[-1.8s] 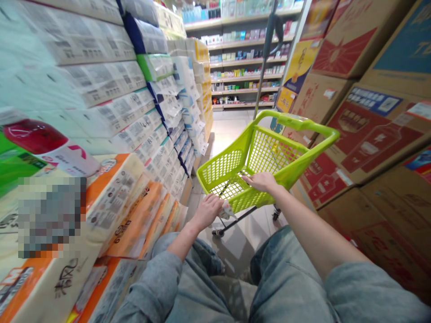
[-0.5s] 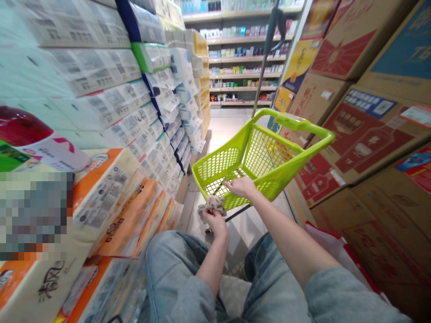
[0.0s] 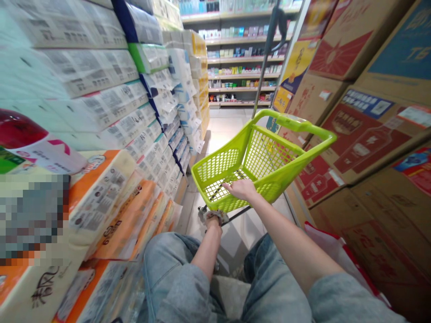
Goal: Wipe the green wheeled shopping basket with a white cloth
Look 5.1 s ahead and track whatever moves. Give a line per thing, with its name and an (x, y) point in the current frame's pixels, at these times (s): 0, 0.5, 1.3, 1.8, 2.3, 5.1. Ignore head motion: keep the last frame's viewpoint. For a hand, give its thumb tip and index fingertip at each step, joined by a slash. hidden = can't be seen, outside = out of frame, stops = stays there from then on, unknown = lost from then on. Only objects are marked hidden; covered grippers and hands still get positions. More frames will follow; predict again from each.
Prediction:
white cloth: (213, 216) (217, 210) (224, 199) (214, 189) (227, 188) (223, 198)
right hand: (222, 184)/(234, 190) (223, 185)/(235, 192) (243, 185)/(251, 190) (242, 183)/(248, 189) (234, 185)/(241, 193) (232, 193)/(240, 203)

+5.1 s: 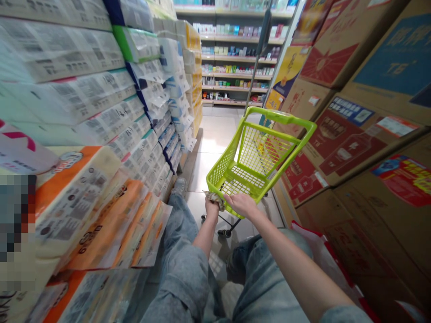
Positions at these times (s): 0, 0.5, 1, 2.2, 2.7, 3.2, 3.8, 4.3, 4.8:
white cloth: (215, 199) (219, 206) (217, 206) (225, 212) (226, 213) (218, 198) (208, 179) (210, 197) (210, 177)
left hand: (217, 199)/(214, 197) (225, 205)/(222, 203) (222, 203)/(221, 205) (228, 208)/(226, 207) (230, 211)/(229, 209) unknown
right hand: (224, 195)/(232, 205) (221, 194)/(229, 204) (221, 195)/(229, 204) (221, 195)/(227, 202) (221, 195)/(229, 204) (225, 199)/(234, 207) (229, 201)/(238, 208) stops

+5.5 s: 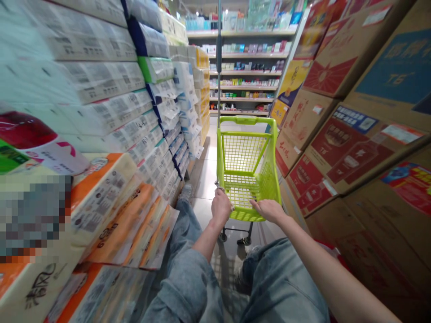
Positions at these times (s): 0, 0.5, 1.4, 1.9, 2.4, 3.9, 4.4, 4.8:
white cloth: (220, 188) (225, 198) (225, 200) (228, 201) (215, 185) hidden (227, 193) (219, 212)
left hand: (226, 198)/(222, 193) (228, 200)/(223, 199) (226, 203)/(223, 201) (228, 195)/(226, 197) (219, 189)/(220, 188) unknown
right hand: (249, 201)/(256, 211) (239, 201)/(243, 210) (237, 205)/(242, 216) (240, 204)/(246, 215) (241, 204)/(246, 215) (244, 212)/(252, 222) (255, 202)/(254, 213) (246, 198)/(239, 197)

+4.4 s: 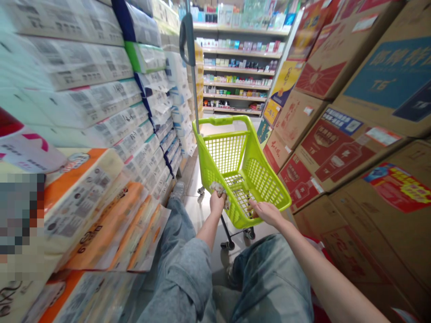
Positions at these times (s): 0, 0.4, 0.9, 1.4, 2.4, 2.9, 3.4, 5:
white cloth: (220, 192) (212, 211) (219, 192) (220, 194) (217, 190) (219, 170) (231, 185) (223, 184)
left hand: (224, 194)/(222, 195) (214, 208)/(214, 207) (221, 193)/(220, 194) (220, 197)/(224, 197) (218, 192)/(219, 198) (223, 171)/(219, 170) (233, 190)/(229, 188) (223, 187)/(225, 185)
right hand: (248, 200)/(247, 212) (239, 197)/(232, 196) (238, 197)/(231, 200) (237, 198)/(232, 199) (238, 198)/(232, 200) (236, 199)/(230, 197) (237, 199)/(231, 202) (237, 201)/(233, 197)

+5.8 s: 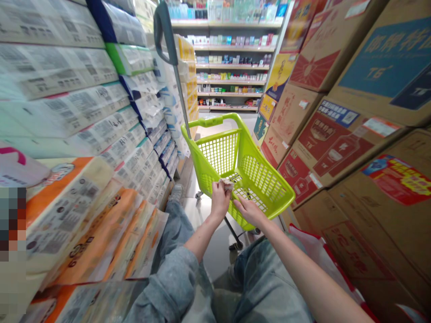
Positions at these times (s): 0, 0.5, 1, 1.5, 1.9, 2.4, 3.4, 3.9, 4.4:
green wheeled shopping basket: (234, 170) (234, 171) (231, 174) (226, 175) stops
white cloth: (227, 185) (240, 189) (215, 170) (207, 173) (216, 174) (189, 166) (200, 179) (226, 201) (195, 193)
left hand: (228, 190)/(228, 184) (238, 194)/(241, 191) (210, 175)/(214, 171) (205, 176)/(210, 173) (208, 178)/(213, 173) (189, 171)/(191, 166) (202, 183)/(204, 176) (224, 203)/(226, 198) (195, 193)/(197, 191)
right hand: (234, 201)/(231, 198) (244, 203)/(238, 201) (249, 202)/(243, 198) (243, 195)/(242, 204) (231, 189)/(233, 198) (232, 190)/(238, 201) (229, 191)/(233, 203) (233, 187)/(231, 199) (230, 189)/(235, 204)

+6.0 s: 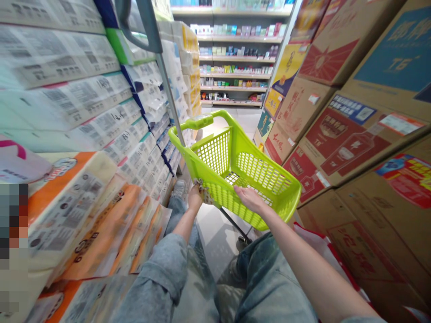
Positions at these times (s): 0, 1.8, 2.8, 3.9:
right hand: (234, 186)/(237, 200) (234, 188)/(235, 198) (237, 190)/(240, 199) (255, 185)/(257, 187)

